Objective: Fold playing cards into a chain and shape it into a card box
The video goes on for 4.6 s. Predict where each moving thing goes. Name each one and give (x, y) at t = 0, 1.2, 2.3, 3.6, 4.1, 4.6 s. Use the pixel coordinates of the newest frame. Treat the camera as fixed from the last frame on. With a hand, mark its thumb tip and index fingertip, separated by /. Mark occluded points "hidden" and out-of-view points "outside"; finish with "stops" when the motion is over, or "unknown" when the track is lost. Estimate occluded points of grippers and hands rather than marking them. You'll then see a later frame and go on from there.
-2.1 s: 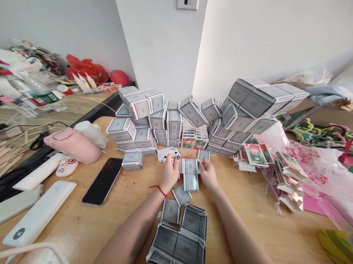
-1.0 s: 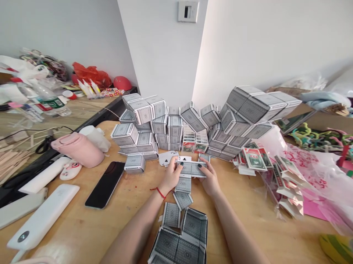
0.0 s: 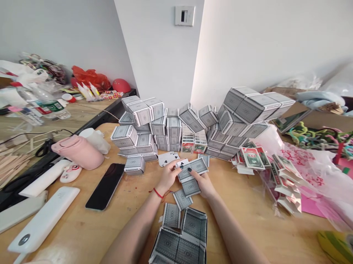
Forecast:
left hand: (182, 168)/(185, 162) (185, 167)/(188, 168) (186, 169)/(187, 171) (187, 172)/(185, 173) (186, 168)/(185, 171) (183, 163)/(182, 171)

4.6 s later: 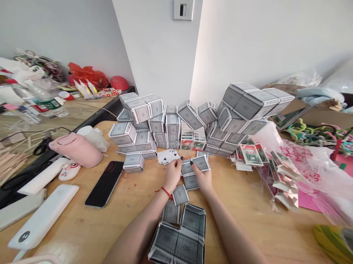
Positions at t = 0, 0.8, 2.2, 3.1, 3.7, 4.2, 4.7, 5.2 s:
chain of folded playing cards: (193, 169) (193, 169) (194, 162) (186, 168) (181, 164) stops
two of clubs playing card: (169, 155) (169, 155) (175, 159) (187, 159) (195, 160) stops
left hand: (182, 161)/(182, 168) (185, 163)/(185, 161) (172, 163)/(179, 162) (179, 165)/(180, 154) (170, 160)/(175, 153) stops
right hand: (193, 164)/(193, 163) (195, 163)/(194, 163) (197, 163)/(195, 163) (191, 167)/(190, 169) (201, 162)/(203, 155) (198, 163)/(198, 158) stops

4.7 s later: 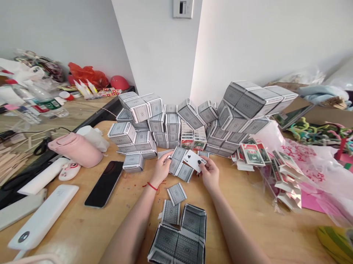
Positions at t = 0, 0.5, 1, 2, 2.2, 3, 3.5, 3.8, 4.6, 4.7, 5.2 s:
chain of folded playing cards: (181, 164) (181, 164) (181, 166) (184, 172) (185, 172) (185, 172) (182, 179) stops
two of clubs playing card: (194, 161) (193, 161) (193, 162) (189, 166) (189, 166) (190, 167) (188, 169) (188, 170) stops
left hand: (169, 159)/(174, 153) (169, 159)/(174, 153) (175, 161)/(175, 153) (179, 165)/(179, 158) (180, 165)/(180, 159) (181, 166)/(181, 159) (181, 167)/(178, 167) (180, 166)/(175, 169) (178, 168)/(181, 166) stops
right hand: (200, 162)/(200, 157) (199, 162)/(199, 157) (199, 163)/(198, 159) (196, 165)/(195, 162) (195, 165)/(195, 163) (195, 166)/(194, 162) (192, 168)/(193, 167) (191, 169)/(193, 170) (193, 168)/(191, 166) stops

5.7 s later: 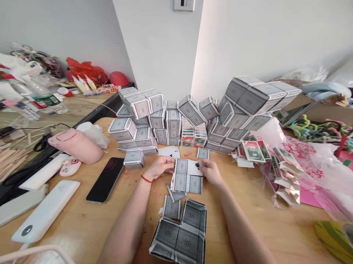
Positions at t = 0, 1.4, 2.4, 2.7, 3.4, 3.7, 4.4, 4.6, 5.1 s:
chain of folded playing cards: (185, 177) (187, 180) (189, 183) (189, 184) (186, 183) (186, 184) (182, 161) (184, 161) (195, 165)
left hand: (177, 166)/(180, 165) (181, 167)/(181, 168) (185, 169)/(182, 172) (186, 170)/(182, 172) (188, 176)/(185, 167) (188, 173)/(187, 167) (173, 153)/(175, 152) (170, 152)/(175, 152) (175, 160)/(171, 148)
right hand: (197, 165)/(195, 165) (193, 167)/(193, 167) (191, 170)/(195, 174) (190, 168)/(195, 176) (187, 168)/(192, 177) (187, 167)/(191, 178) (190, 169)/(190, 166) (192, 164)/(193, 164) (203, 157)/(204, 159)

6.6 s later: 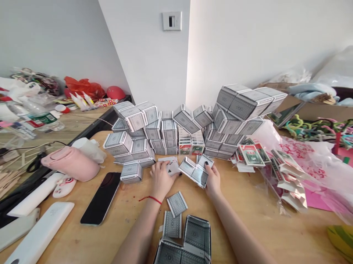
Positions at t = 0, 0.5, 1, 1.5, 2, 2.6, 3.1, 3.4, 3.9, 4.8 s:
chain of folded playing cards: (196, 171) (199, 168) (201, 168) (202, 168) (203, 167) (202, 168) (196, 167) (196, 167) (200, 166) (200, 165)
three of clubs playing card: (172, 167) (172, 166) (180, 173) (181, 172) (180, 172) (183, 175) (179, 176) (180, 174) (183, 172) (183, 170)
left hand: (176, 174)/(169, 163) (176, 171)/(171, 160) (186, 179)/(183, 166) (178, 171)/(178, 167) (178, 170)/(176, 169) (181, 172)/(180, 172) (178, 170)/(177, 171) (178, 170)/(178, 167) (180, 171)/(179, 172) (184, 173)/(183, 171)
right hand: (206, 164)/(205, 163) (211, 164)/(210, 163) (211, 164)/(211, 164) (212, 165)/(212, 163) (213, 165)/(213, 164) (212, 165)/(212, 164) (197, 169)/(203, 162) (199, 168)/(205, 162) (202, 167)/(209, 161) (201, 167)/(209, 162)

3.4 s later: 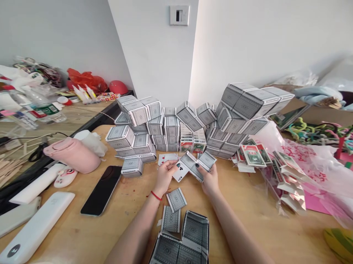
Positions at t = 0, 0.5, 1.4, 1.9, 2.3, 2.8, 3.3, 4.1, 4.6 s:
chain of folded playing cards: (197, 164) (200, 164) (201, 163) (200, 162) (191, 173) (190, 182) stops
three of clubs playing card: (180, 171) (183, 169) (184, 167) (183, 167) (171, 162) (177, 166) (178, 168) (176, 166) (172, 163)
left hand: (179, 167)/(178, 164) (181, 168)/(180, 169) (184, 169)/(184, 168) (183, 169)/(183, 168) (174, 163)/(173, 164) (176, 165)/(174, 168) (175, 165)/(173, 173) (177, 165)/(178, 168) (168, 159)/(167, 166)
right hand: (199, 166)/(205, 160) (202, 165)/(210, 159) (202, 165)/(210, 160) (201, 165)/(210, 159) (220, 161)/(203, 157) (192, 174)/(191, 166) (193, 172)/(192, 173) (192, 171)/(191, 174) (193, 170)/(194, 173)

